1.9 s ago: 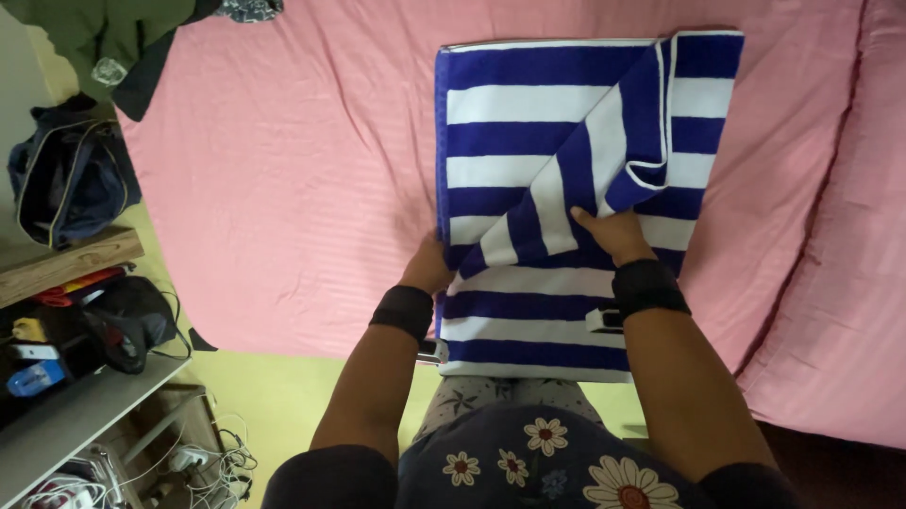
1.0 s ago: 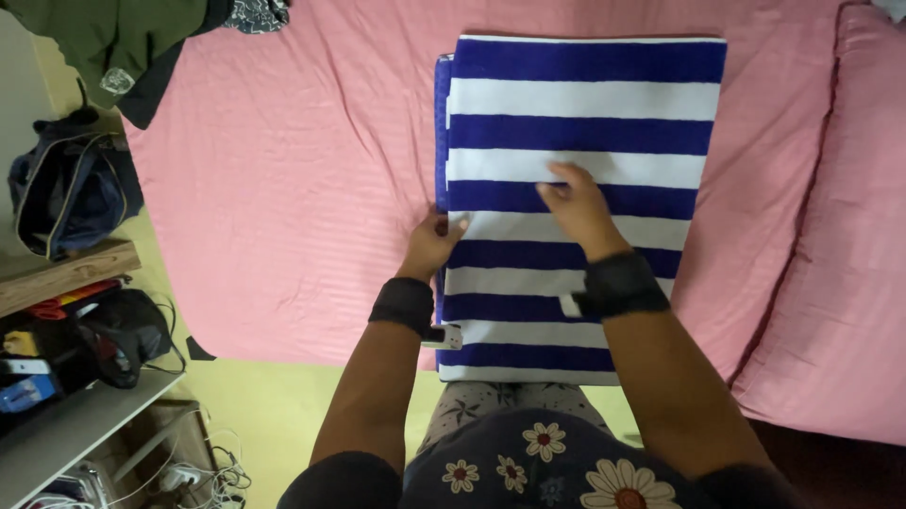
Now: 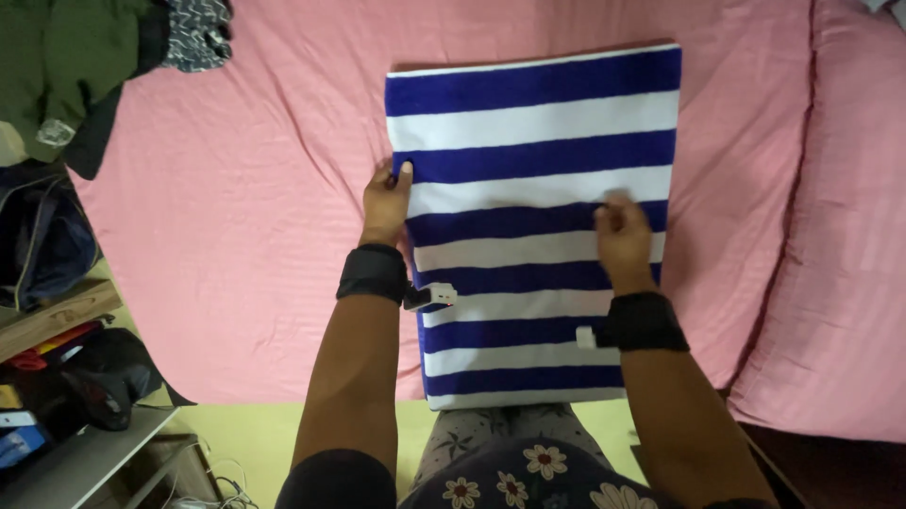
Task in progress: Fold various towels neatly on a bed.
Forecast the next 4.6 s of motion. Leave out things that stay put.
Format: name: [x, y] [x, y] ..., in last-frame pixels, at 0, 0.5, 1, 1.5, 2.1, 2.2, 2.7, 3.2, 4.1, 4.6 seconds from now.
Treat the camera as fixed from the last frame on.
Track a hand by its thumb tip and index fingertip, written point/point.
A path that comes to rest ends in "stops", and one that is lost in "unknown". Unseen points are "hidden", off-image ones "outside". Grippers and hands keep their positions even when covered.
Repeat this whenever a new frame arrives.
blue and white striped towel: [531, 226] [532, 224] [530, 221] [548, 231] [593, 261] [616, 202] [676, 31] [561, 161] [531, 184] [531, 184]
left hand: [412, 167]/[411, 164] [432, 278]/[421, 262] [429, 244]/[415, 241] [438, 235]/[440, 227] [409, 238]/[393, 226] [360, 244]/[309, 208] [332, 250]/[312, 242] [450, 308]/[443, 299] [423, 346]/[409, 337] [421, 350]/[427, 358]
right hand: [600, 210]/[607, 199] [597, 222]/[621, 173] [627, 239]/[652, 219] [678, 236]/[674, 226] outside outside outside [665, 309]/[669, 292] [639, 334]/[637, 321] [634, 342]/[633, 341]

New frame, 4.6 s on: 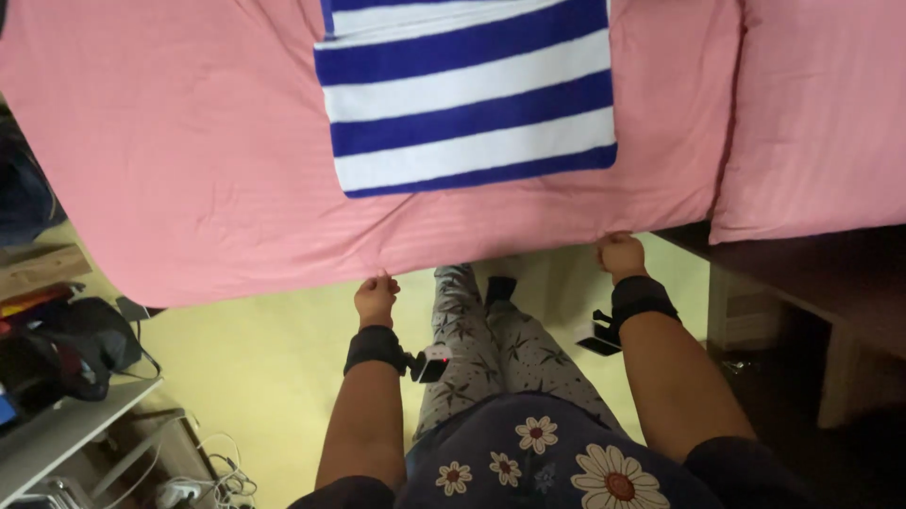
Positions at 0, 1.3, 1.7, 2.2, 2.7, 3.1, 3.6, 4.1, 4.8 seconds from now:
blue and white striped towel: [470, 78] [489, 46] [502, 46] [515, 44] [518, 39] [511, 35] [511, 85] [513, 96] [531, 92]
left hand: [382, 269]/[391, 279] [391, 164]/[368, 158] [393, 143]/[381, 140] [402, 101]/[391, 94] [416, 179]/[400, 165] [401, 159]/[396, 169] [403, 212]/[404, 229] [392, 144]/[384, 139] outside
right hand: [599, 240]/[598, 240] [598, 156]/[617, 129] [607, 144]/[618, 111] [628, 100]/[629, 80] [625, 153]/[623, 156] [626, 143]/[625, 156] [622, 194]/[625, 211] [634, 151]/[644, 150] [550, 127]/[562, 120]

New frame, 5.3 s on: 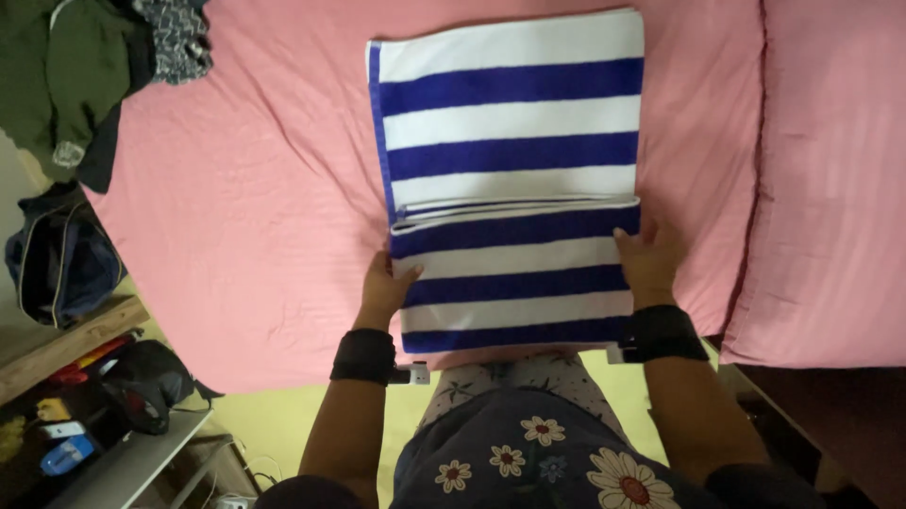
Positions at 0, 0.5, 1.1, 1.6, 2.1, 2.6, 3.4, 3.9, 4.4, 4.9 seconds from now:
blue and white striped towel: [512, 191] [500, 196] [493, 216] [482, 210] [478, 210] [483, 203] [477, 202] [476, 215] [498, 278] [507, 243]
left hand: [419, 264]/[399, 245] [412, 329]/[396, 316] [406, 330]/[401, 311] [379, 311]/[377, 323] [380, 318]/[380, 313] [384, 319]/[378, 319] [400, 330]/[399, 310] [385, 343]/[382, 315] [397, 391]/[393, 363] [375, 271]/[373, 250]
right hand: [615, 232]/[637, 216] [587, 304]/[597, 295] [573, 315]/[584, 297] [587, 300]/[592, 294] [585, 309]/[595, 305] [587, 308]/[598, 311] [577, 332]/[578, 295] [588, 331]/[588, 301] [624, 389]/[620, 352] [652, 258]/[646, 241]

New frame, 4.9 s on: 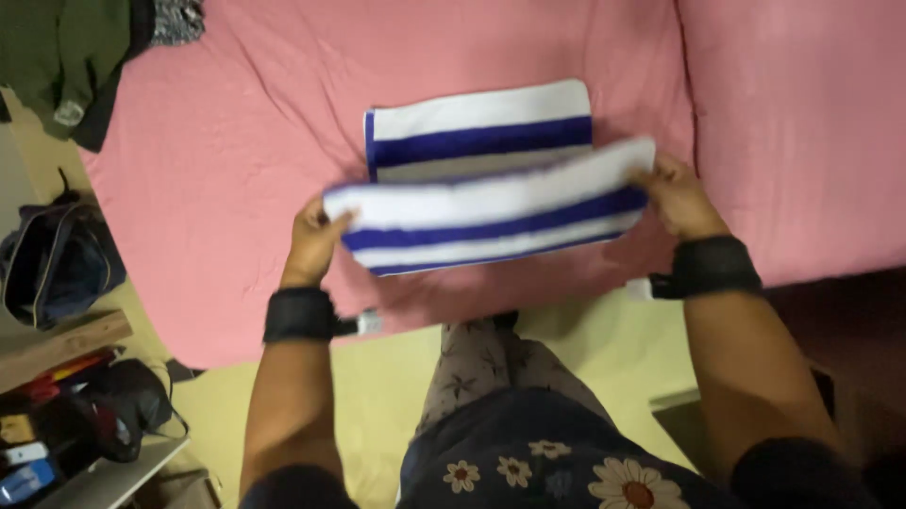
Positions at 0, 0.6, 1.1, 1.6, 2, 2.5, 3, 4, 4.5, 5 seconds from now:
blue and white striped towel: [488, 187] [486, 130] [484, 140] [482, 152] [481, 146] [492, 142] [501, 131] [497, 133] [503, 169] [488, 215]
left hand: [361, 219]/[358, 202] [396, 224]/[392, 208] [389, 215]/[378, 212] [387, 227]/[382, 221] [383, 215]/[375, 215] [396, 200]/[383, 185] [396, 172]/[388, 165] [432, 190]/[392, 157] [390, 232]/[391, 237] [389, 237]/[391, 235]
right hand: [628, 182]/[621, 171] [590, 180]/[595, 167] [589, 191]/[602, 187] [587, 204]/[598, 192] [586, 196]/[592, 186] [589, 181]/[600, 161] [601, 152]/[602, 135] [548, 200]/[574, 148] [606, 218]/[606, 217] [592, 237]/[597, 223]

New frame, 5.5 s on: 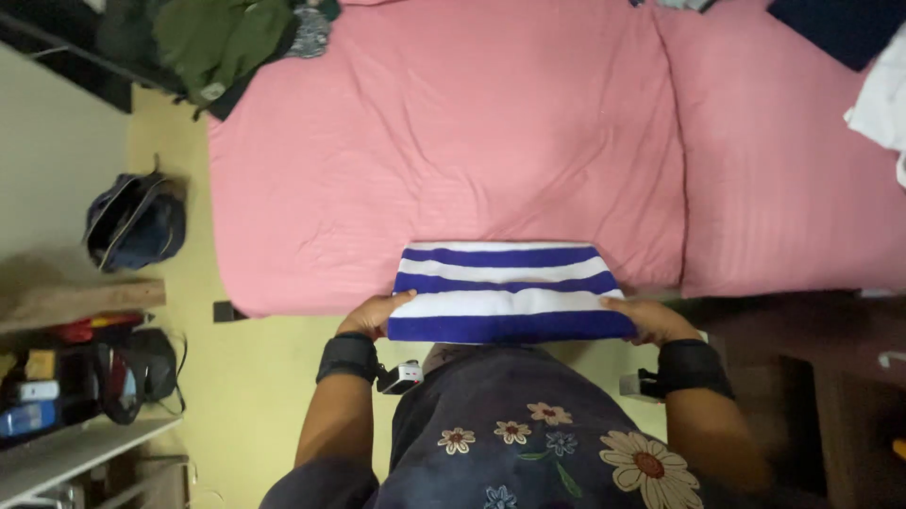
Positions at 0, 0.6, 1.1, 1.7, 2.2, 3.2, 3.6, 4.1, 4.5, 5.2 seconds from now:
blue and white striped towel: [507, 293] [411, 289] [308, 202] [312, 215] [314, 96] stops
small white towel: hidden hidden hidden hidden outside outside outside outside outside [844, 133]
left hand: [414, 298]/[415, 308] [307, 335]/[318, 336] [286, 325]/[295, 330] [333, 313]/[329, 320] [387, 277]/[380, 276] [459, 227]/[466, 216] [553, 188]/[556, 172] [590, 173]/[593, 160] [641, 155]/[642, 143] [702, 156]/[723, 96]
right hand: [603, 302]/[606, 321] [515, 235]/[516, 238] [449, 154]/[457, 155] [541, 268]/[546, 275] [563, 301]/[571, 301] [685, 322]/[682, 312] [712, 288]/[706, 278] [798, 219]/[807, 212] outside [769, 163]/[764, 155]

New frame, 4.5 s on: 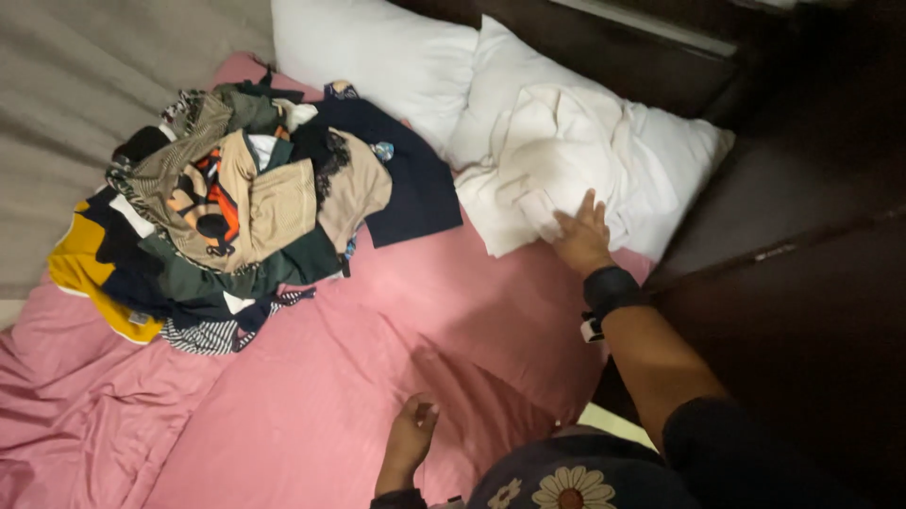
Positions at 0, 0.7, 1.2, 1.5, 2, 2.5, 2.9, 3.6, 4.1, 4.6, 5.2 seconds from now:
small white towel: [517, 205] [490, 307] outside [451, 496] [453, 481] [431, 330] [437, 281] [443, 326] stops
large white towel: [569, 141] [569, 141] [569, 141] [569, 141] [569, 141] [569, 141] [565, 138] [526, 216] [491, 370] [510, 420] outside
left hand: [436, 409]/[431, 396] [449, 404]/[416, 369] [450, 478]/[448, 463] [438, 492]/[439, 481] [427, 433]/[430, 430] [411, 303]/[402, 282] [459, 337]/[448, 313] [432, 393]/[408, 360] [418, 471]/[406, 441] outside outside
right hand: [552, 236]/[560, 207] [481, 368]/[475, 363] [473, 465]/[458, 457] [474, 485]/[466, 473] [479, 404]/[480, 398] [555, 220]/[572, 200] [538, 223]/[561, 199] [478, 282]/[472, 239] [459, 440]/[432, 411] [524, 400]/[523, 381] outside

